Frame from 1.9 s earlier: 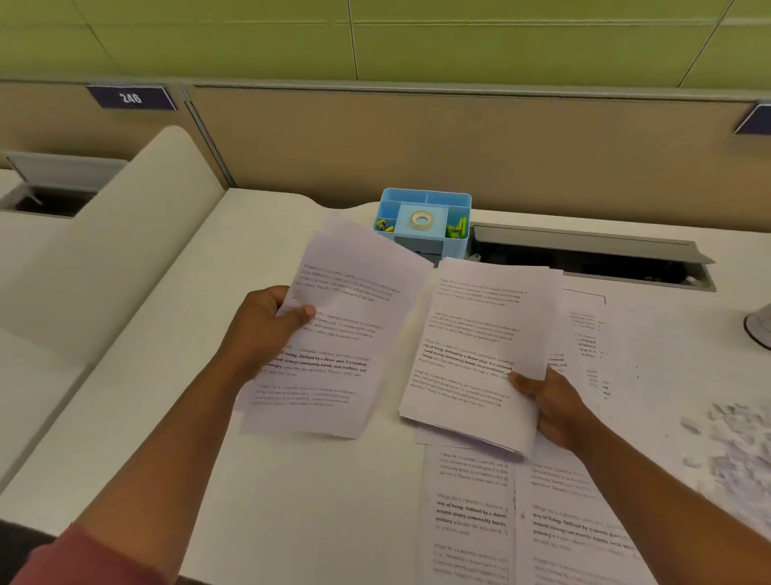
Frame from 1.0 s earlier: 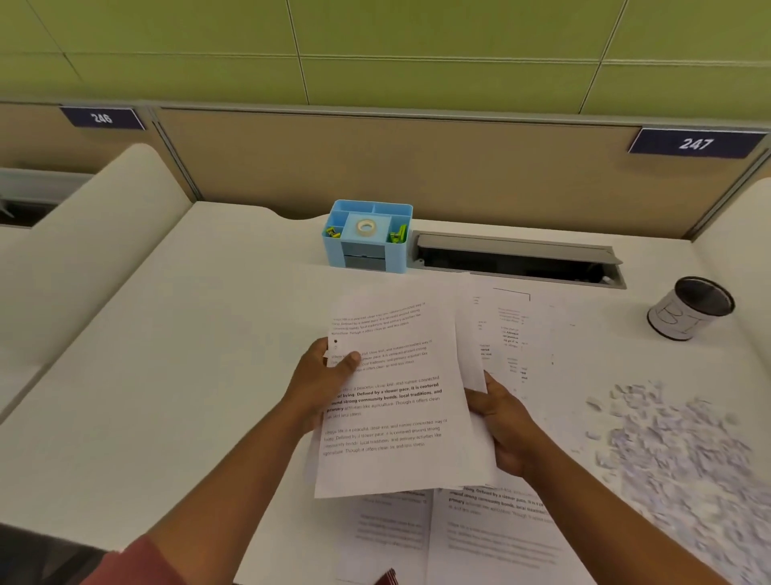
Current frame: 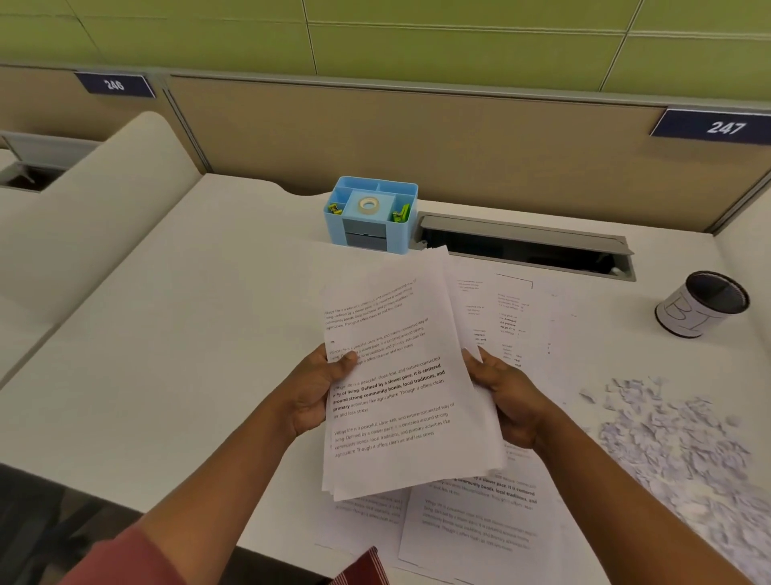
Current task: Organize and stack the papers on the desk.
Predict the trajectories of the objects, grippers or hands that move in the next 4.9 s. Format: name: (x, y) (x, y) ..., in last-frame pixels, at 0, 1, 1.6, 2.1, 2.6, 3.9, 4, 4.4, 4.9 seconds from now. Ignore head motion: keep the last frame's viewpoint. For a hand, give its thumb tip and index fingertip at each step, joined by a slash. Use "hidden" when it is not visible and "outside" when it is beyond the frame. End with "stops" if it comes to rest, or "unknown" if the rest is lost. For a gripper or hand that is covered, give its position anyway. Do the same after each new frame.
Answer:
thick stack of printed papers: (410, 376) (414, 336) (415, 357) (414, 360) (412, 359) (409, 361) (410, 366) (410, 368) (438, 342)
left hand: (358, 359)/(365, 344) (322, 346)/(309, 330) (333, 354)/(338, 334) (333, 363)/(328, 330) (331, 365)/(339, 349) (334, 372)/(338, 356) (340, 373)/(342, 358) (335, 359)/(337, 340) (331, 328)/(353, 332)
right hand: (466, 350)/(438, 347) (478, 364)/(475, 341) (478, 387)/(474, 364) (481, 400)/(472, 369) (477, 399)/(470, 378) (471, 399)/(469, 371) (466, 398)/(467, 372) (474, 387)/(467, 370) (481, 383)/(482, 361)

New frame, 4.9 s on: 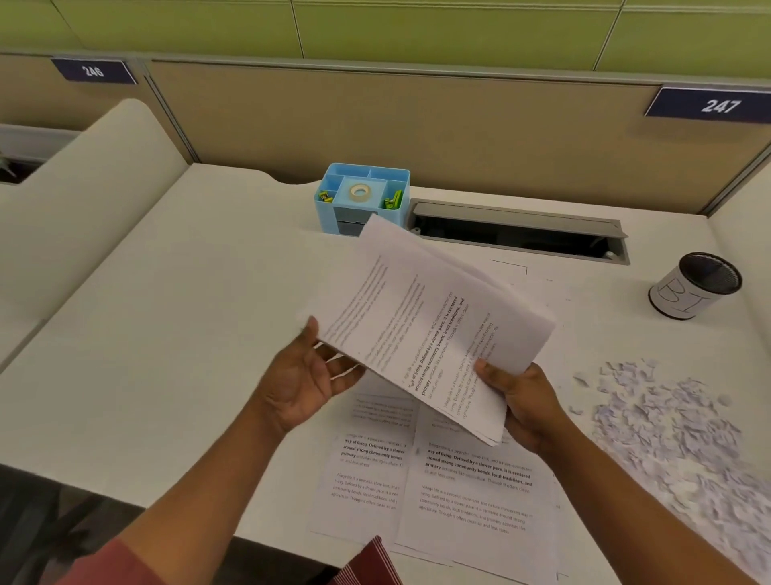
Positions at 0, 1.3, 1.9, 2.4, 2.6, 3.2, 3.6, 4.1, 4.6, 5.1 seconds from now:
thick stack of printed papers: (431, 328) (424, 331) (431, 336) (439, 375) (464, 382) (479, 344) (478, 327) stops
printed paper sheets: (434, 276) (434, 276) (434, 276) (434, 276) (434, 276) (434, 276) (434, 276) (449, 251) (438, 265) (433, 268)
left hand: (322, 316)/(346, 321) (371, 332)/(374, 313) (378, 349)/(377, 323) (391, 379)/(389, 360) (380, 385)/(369, 375) (386, 356)/(369, 336) (403, 319)/(388, 305) (388, 316)/(389, 319) (373, 325)/(365, 321) (373, 313)/(359, 295)
right hand: (475, 369)/(476, 347) (460, 364)/(457, 344) (453, 364)/(454, 342) (470, 389)/(466, 374) (493, 396)/(492, 380) (505, 362)/(504, 348) (502, 340)/(502, 328) stops

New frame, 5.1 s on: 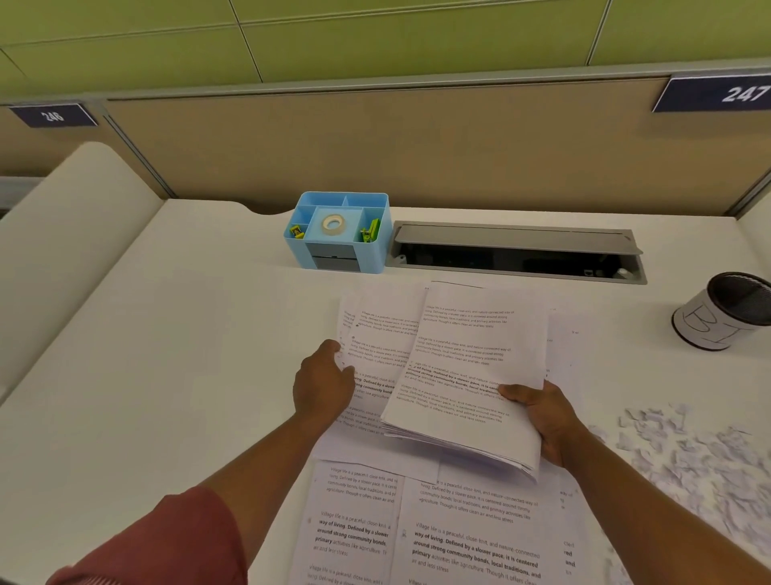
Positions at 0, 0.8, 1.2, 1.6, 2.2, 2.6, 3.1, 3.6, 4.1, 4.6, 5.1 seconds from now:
thick stack of printed papers: (472, 374) (471, 374) (470, 376) (465, 393) (403, 440) (402, 450) (382, 405) (406, 379) (410, 421) (412, 442) (409, 446)
printed paper sheets: (376, 368) (367, 364) (311, 356) (280, 423) (333, 562) hidden hidden hidden hidden hidden hidden
left hand: (350, 366)/(335, 344) (341, 364)/(342, 361) (278, 326)/(287, 328) (291, 347)/(299, 349) (342, 405)/(344, 385) (349, 438)/(360, 412) (336, 413)/(339, 386) (322, 407)/(316, 391) (325, 439)/(320, 409) (301, 441)/(308, 407) (312, 439)/(321, 413)
right hand: (499, 392)/(498, 377) (498, 393)/(497, 378) (497, 394)/(495, 379) (473, 409)/(472, 386) (444, 461)/(436, 424) (453, 478)/(437, 435) (495, 474)/(440, 433) (462, 457)/(469, 415) (483, 465)/(482, 436) (506, 488)/(487, 451) (497, 494)/(482, 463)

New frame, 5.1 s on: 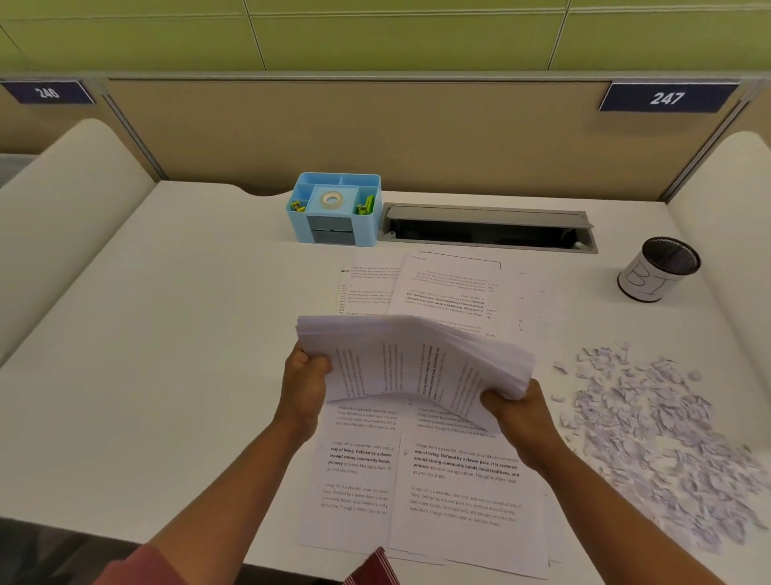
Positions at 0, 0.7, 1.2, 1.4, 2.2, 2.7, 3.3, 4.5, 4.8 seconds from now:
thick stack of printed papers: (413, 364) (414, 363) (422, 354) (429, 346) (426, 321) (402, 331) (454, 366) (446, 316) (448, 314)
printed paper sheets: (366, 287) (366, 287) (366, 287) (366, 287) (366, 287) (366, 287) (366, 287) (375, 280) (353, 272)
left hand: (329, 364)/(337, 343) (347, 376)/(347, 357) (340, 357)/(345, 341) (341, 348)/(335, 351) (391, 349)/(383, 336) (358, 339)/(357, 319) (406, 343)/(402, 325) (348, 296)/(348, 300) (312, 278)/(315, 277)
right hand: (485, 397)/(474, 371) (474, 397)/(474, 367) (483, 369)/(479, 356) (486, 370)/(482, 356) (465, 372)/(471, 355) (506, 343)/(483, 336) (488, 368)/(486, 355) (474, 325)/(474, 315) (475, 326)/(474, 315)

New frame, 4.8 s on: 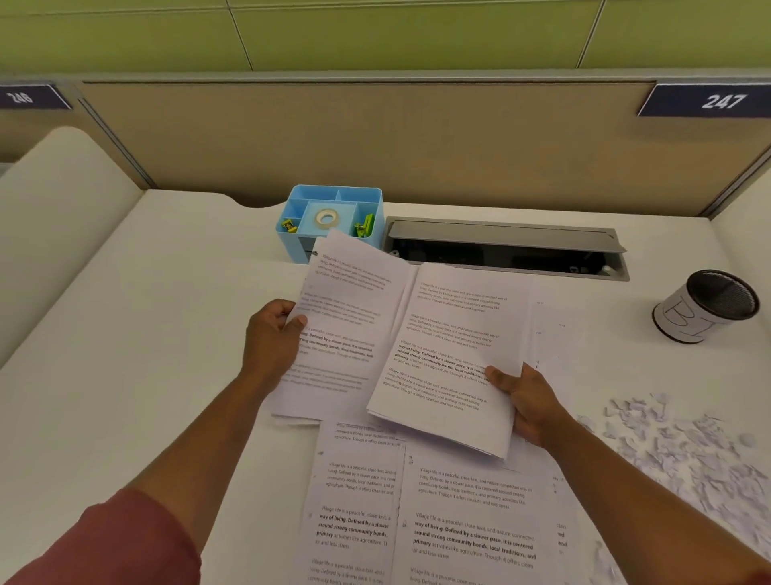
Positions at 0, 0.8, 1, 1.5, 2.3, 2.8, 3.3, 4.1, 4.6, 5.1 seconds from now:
thick stack of printed papers: (455, 357) (469, 383) (451, 403) (323, 418) (297, 411) (278, 362) (311, 372) (283, 408) (290, 411) (284, 421)
printed paper sheets: (341, 328) (305, 439) (310, 467) (130, 517) hidden hidden hidden hidden hidden hidden
left hand: (301, 318)/(303, 317) (273, 338)/(277, 329) (284, 369)/(288, 360) (256, 391)/(258, 364) (246, 431)/(271, 401) (263, 394)/(266, 362) (228, 389)/(231, 365) (162, 381)/(199, 377) (174, 377)/(195, 374) (154, 383)/(192, 386)
right hand: (486, 372)/(486, 359) (462, 394)/(462, 375) (434, 408)/(431, 382) (382, 408)/(376, 387) (326, 430)/(331, 393) (336, 420)/(325, 403) (369, 441)/(378, 405) (362, 453)/(347, 422) (361, 456)/(354, 427) (352, 460)/(353, 422)

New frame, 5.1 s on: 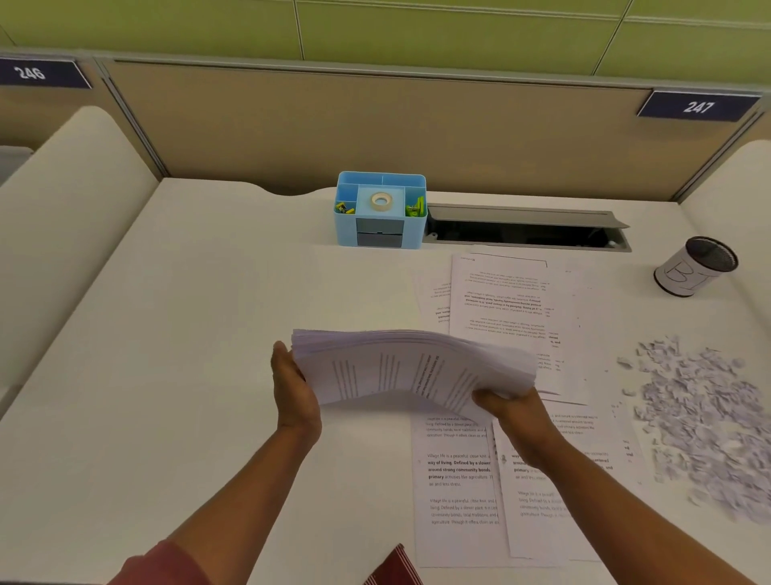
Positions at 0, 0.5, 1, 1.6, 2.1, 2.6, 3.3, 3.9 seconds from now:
thick stack of printed papers: (412, 368) (410, 367) (408, 366) (407, 361) (407, 366) (407, 352) (432, 354) (561, 330)
left hand: (279, 346)/(321, 344) (325, 374)/(327, 349) (318, 370)/(316, 342) (325, 367)/(331, 350) (335, 364)/(328, 344) (336, 356)/(331, 339) (354, 342)/(356, 322) (505, 341)/(497, 329)
right hand: (472, 397)/(472, 364) (482, 404)/(472, 376) (478, 403)/(470, 373) (473, 401)/(467, 368) (473, 399)/(467, 369) (472, 396)/(466, 365) (507, 378)/(497, 355) (606, 376)/(605, 358)

